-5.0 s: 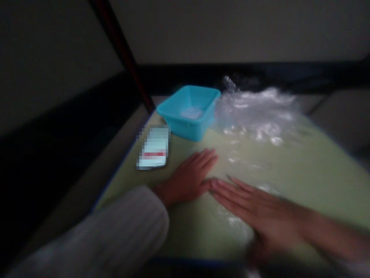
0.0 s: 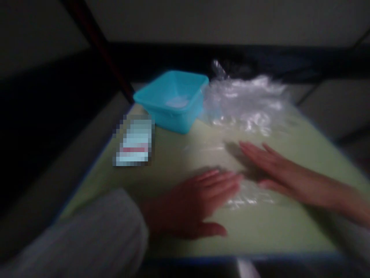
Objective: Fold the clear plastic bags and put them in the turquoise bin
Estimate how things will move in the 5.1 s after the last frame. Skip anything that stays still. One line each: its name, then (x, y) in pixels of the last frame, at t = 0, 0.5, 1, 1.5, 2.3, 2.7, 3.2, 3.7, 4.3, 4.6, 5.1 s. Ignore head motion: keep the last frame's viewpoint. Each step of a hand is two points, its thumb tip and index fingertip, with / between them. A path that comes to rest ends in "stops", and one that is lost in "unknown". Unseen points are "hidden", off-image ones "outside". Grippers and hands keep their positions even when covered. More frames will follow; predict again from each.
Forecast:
clear plastic bag: (234, 170) (233, 170) (230, 173) (227, 174) (222, 177) (222, 175) (231, 181) (227, 191) (221, 215) (223, 202) (221, 190)
left hand: (229, 238)/(238, 187) (229, 254)/(246, 208) (196, 160)/(201, 145) (190, 157)/(197, 142) (209, 186)/(213, 157) (208, 186)/(213, 157) (208, 193)/(217, 183) (226, 232)/(233, 214) (220, 205)/(230, 187) (199, 165)/(208, 150) (192, 154)/(196, 142)
right hand: (260, 185)/(248, 150) (246, 184)/(236, 155) (235, 149)/(227, 136) (237, 145)/(229, 136) (227, 188)/(214, 150) (231, 190)/(220, 152) (248, 158)/(237, 153) (233, 169)/(222, 153) (234, 183)/(217, 160) (249, 155)/(234, 148) (245, 152)/(234, 145)

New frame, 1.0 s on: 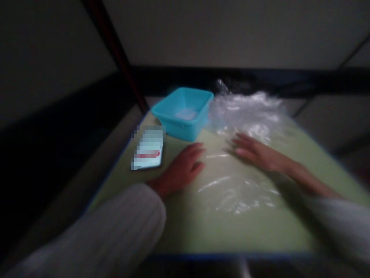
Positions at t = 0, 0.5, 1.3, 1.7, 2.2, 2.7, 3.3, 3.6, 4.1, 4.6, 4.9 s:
clear plastic bag: (234, 178) (232, 179) (227, 180) (227, 179) (235, 184) (232, 194) (227, 215) (229, 205) (227, 194) (226, 190) (226, 188)
left hand: (203, 165)/(207, 152) (197, 162)/(203, 149) (215, 189)/(218, 163) (214, 190)/(218, 163) (215, 195)/(223, 186) (232, 230)/(238, 215) (226, 205)/(235, 189) (206, 169)/(214, 157) (199, 159)/(203, 149) (211, 168)/(215, 174) (208, 167)/(213, 173)
right hand: (238, 155)/(231, 144) (241, 152)/(232, 144) (232, 191)/(220, 156) (236, 194)/(225, 158) (250, 163)/(241, 159) (237, 174)/(227, 159) (238, 185)/(223, 165) (252, 161)/(238, 155) (248, 158)/(237, 152) (250, 249)/(251, 247) (253, 236)/(253, 248)

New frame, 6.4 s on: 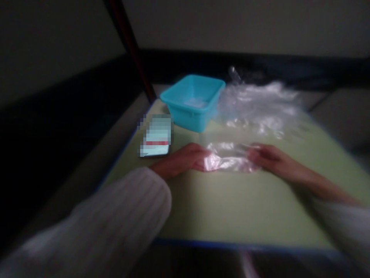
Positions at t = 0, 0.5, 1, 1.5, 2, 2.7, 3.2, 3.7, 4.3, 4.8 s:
left hand: (209, 154)/(211, 157) (210, 151)/(209, 151) (206, 146)/(200, 135) (205, 150)/(207, 142) (202, 149)/(203, 144) (209, 167)/(209, 147) (207, 166)/(207, 143) (207, 172)/(209, 144) (231, 191)/(230, 158) (230, 193)/(233, 163)
right hand: (247, 159)/(247, 163) (248, 155)/(254, 153) (250, 152)/(253, 135) (248, 154)/(241, 147) (255, 156)/(254, 154) (253, 165)/(258, 157) (252, 166)/(257, 156) (253, 171)/(254, 160) (235, 188)/(230, 151) (235, 189)/(232, 152)

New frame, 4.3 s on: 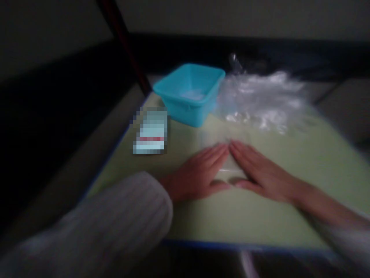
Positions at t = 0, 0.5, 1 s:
left hand: (230, 189)/(230, 154) (229, 190)/(233, 159) (225, 159)/(223, 139)
right hand: (234, 185)/(230, 147) (235, 186)/(233, 148) (234, 157)/(231, 134)

